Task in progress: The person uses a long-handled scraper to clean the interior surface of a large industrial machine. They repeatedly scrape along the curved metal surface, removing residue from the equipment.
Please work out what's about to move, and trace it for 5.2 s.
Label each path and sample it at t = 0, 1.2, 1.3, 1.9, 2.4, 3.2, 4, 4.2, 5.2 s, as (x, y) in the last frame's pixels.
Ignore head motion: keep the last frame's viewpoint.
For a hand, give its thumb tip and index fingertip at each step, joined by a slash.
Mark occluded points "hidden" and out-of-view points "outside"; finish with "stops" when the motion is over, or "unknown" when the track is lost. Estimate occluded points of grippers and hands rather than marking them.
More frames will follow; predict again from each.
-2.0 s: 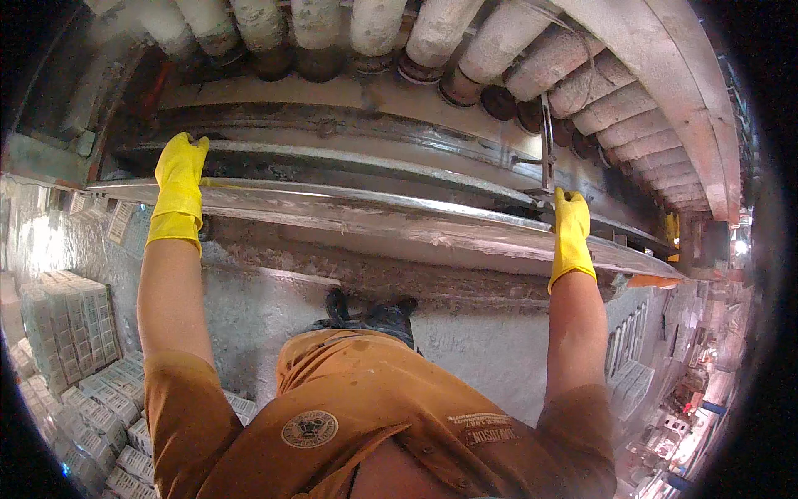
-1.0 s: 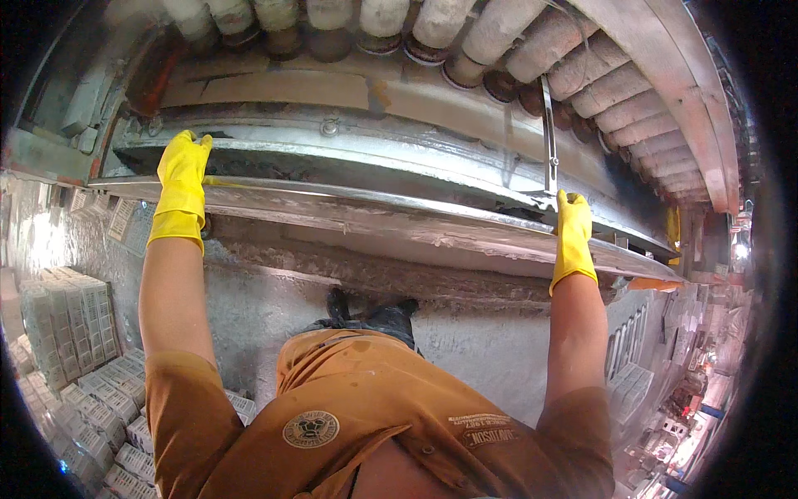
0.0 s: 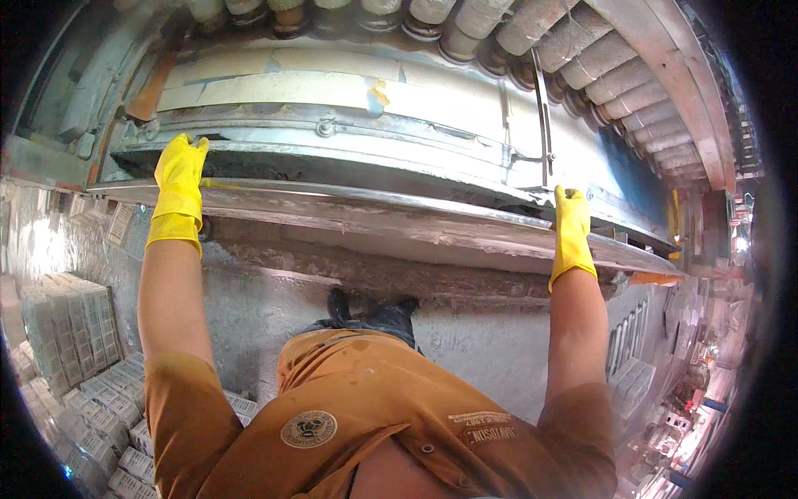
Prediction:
long metal scraper bar: (380, 161) (378, 162) (379, 162) (377, 161) (381, 160) (405, 164) (416, 166) (453, 173) (451, 174)
left hand: (202, 139)/(186, 139) (202, 139)/(186, 139) (202, 139)/(186, 139) (199, 139)/(183, 139) (202, 136)/(186, 138) (185, 133)/(174, 134) (267, 130)/(247, 132) (267, 130)/(248, 130) (257, 132)/(238, 135)
right hand: (557, 185)/(566, 193) (556, 184)/(566, 192) (556, 184)/(566, 192) (555, 181)/(562, 189) (557, 184)/(568, 189) (549, 181)/(559, 188) (568, 192)/(572, 184) (590, 196)/(594, 194) (581, 202)/(588, 203)

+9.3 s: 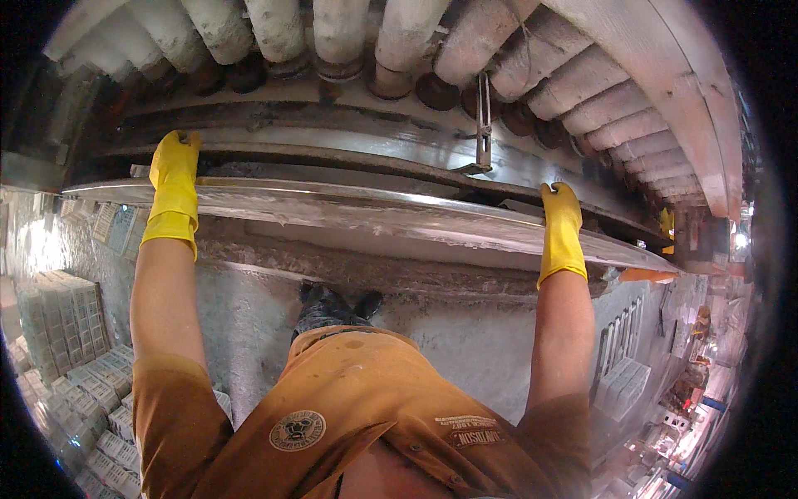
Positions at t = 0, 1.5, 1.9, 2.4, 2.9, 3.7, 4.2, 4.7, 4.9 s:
long metal scraper bar: (368, 158) (380, 160) (380, 160) (370, 162) (362, 164) (367, 158) (362, 153) (356, 144) (357, 143)

